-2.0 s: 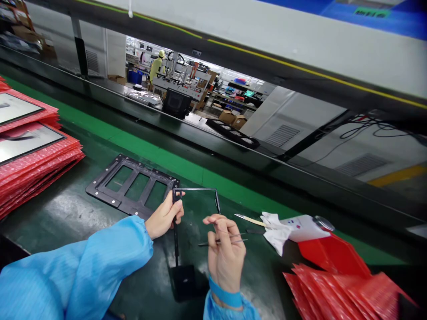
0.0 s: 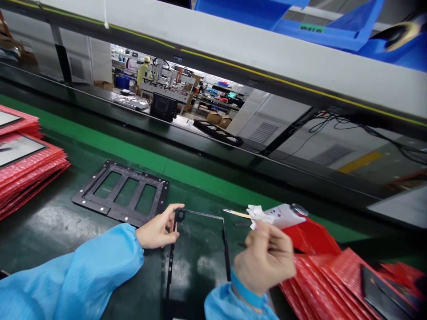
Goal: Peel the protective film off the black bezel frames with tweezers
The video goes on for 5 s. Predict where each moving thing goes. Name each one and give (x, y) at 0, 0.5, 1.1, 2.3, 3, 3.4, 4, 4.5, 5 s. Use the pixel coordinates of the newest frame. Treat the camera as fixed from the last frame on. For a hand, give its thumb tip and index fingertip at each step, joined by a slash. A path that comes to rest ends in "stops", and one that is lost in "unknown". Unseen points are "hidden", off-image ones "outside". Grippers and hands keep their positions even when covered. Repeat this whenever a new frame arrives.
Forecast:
black bezel frame: (198, 265) (197, 266) (180, 265) (151, 203) (147, 199) (147, 200) (150, 200) (152, 202) (161, 228)
metal tweezers: (264, 249) (239, 233) hidden hidden hidden hidden hidden (184, 231) (185, 238)
left hand: (179, 234)/(184, 204) (181, 234)/(184, 206) (170, 204)/(172, 197) (134, 171)/(134, 171) (136, 174)/(135, 175) (136, 173)/(134, 174) (134, 173)/(132, 175) (135, 173)/(133, 176) (149, 182)/(153, 177)
right hand: (262, 222)/(260, 223) (222, 215)/(221, 218) (247, 253)/(234, 237) (194, 239)/(194, 242) outside outside (188, 241)/(185, 237) (183, 232)/(181, 235) unknown

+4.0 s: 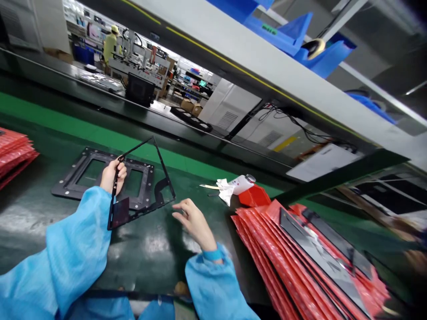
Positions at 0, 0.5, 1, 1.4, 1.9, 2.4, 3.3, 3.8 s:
black bezel frame: (140, 184) (142, 186) (153, 206) (146, 195) (143, 185) stops
metal tweezers: hidden (173, 206) (174, 211) (174, 215) (175, 220) (175, 229) (176, 245) (179, 248)
left hand: (121, 160)/(119, 161) (122, 160)/(120, 162) (138, 167)/(141, 162) (131, 162)/(133, 160) (121, 158)/(120, 161) stops

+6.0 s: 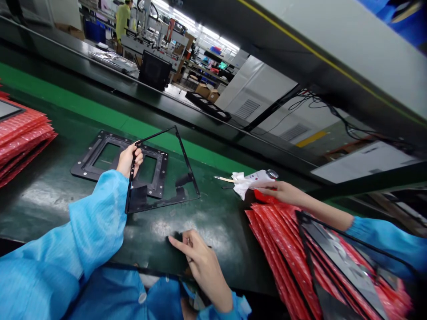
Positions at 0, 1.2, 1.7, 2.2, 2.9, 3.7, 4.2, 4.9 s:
black bezel frame: (162, 172) (161, 174) (158, 174) (166, 189) (172, 223) (166, 212) (165, 216) (165, 212)
metal tweezers: hidden hidden hidden hidden hidden (170, 177) (168, 180) (165, 186)
left hand: (138, 144)/(137, 146) (139, 144)/(138, 145) (139, 144)/(138, 146) (151, 150)/(153, 145) (167, 174)/(170, 163) (164, 170)/(166, 163) (161, 166)/(164, 165) (163, 167)/(164, 163)
right hand: (192, 247)/(171, 233) (174, 239)/(169, 242) (204, 245)/(193, 246) (280, 312)/(255, 306) (199, 196)/(195, 180) (172, 179)/(167, 173) (169, 181)/(164, 172) (162, 186)/(159, 184)

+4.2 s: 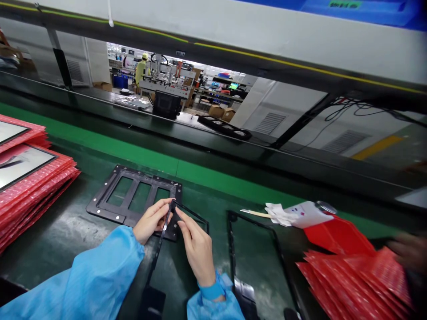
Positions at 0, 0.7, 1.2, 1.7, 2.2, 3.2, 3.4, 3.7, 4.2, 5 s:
black bezel frame: (177, 271) (177, 266) (177, 261) (171, 257) (171, 257) (170, 253) (169, 253) (169, 257) stops
metal tweezers: (180, 220) (176, 229) (167, 245) (162, 244) (161, 243) (164, 241) (162, 240) (162, 244) (160, 245) (156, 248)
left hand: (171, 205)/(176, 201) (172, 206)/(176, 199) (165, 198)/(167, 192) (160, 195)/(162, 190) stops
right hand: (181, 222)/(175, 210) (173, 229)/(169, 226) (166, 244)/(163, 245) (159, 245)/(157, 246) (157, 244)/(155, 245) (160, 240)/(158, 243) (161, 240)/(157, 240) (160, 243)/(156, 244) (158, 243)/(154, 244) (155, 248)/(152, 250)

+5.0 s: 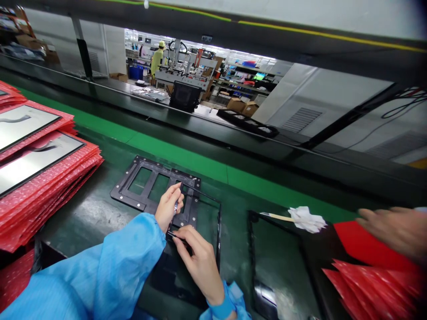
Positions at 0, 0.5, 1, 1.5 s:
metal tweezers: (178, 237) (182, 241) (186, 241) (190, 243)
left hand: (183, 188)/(183, 183) (183, 188)/(183, 183) (184, 189)/(185, 184) (190, 193)/(189, 186)
right hand: (177, 238)/(174, 239) (175, 236)/(175, 245) (177, 236)/(180, 246) (181, 237)/(184, 247)

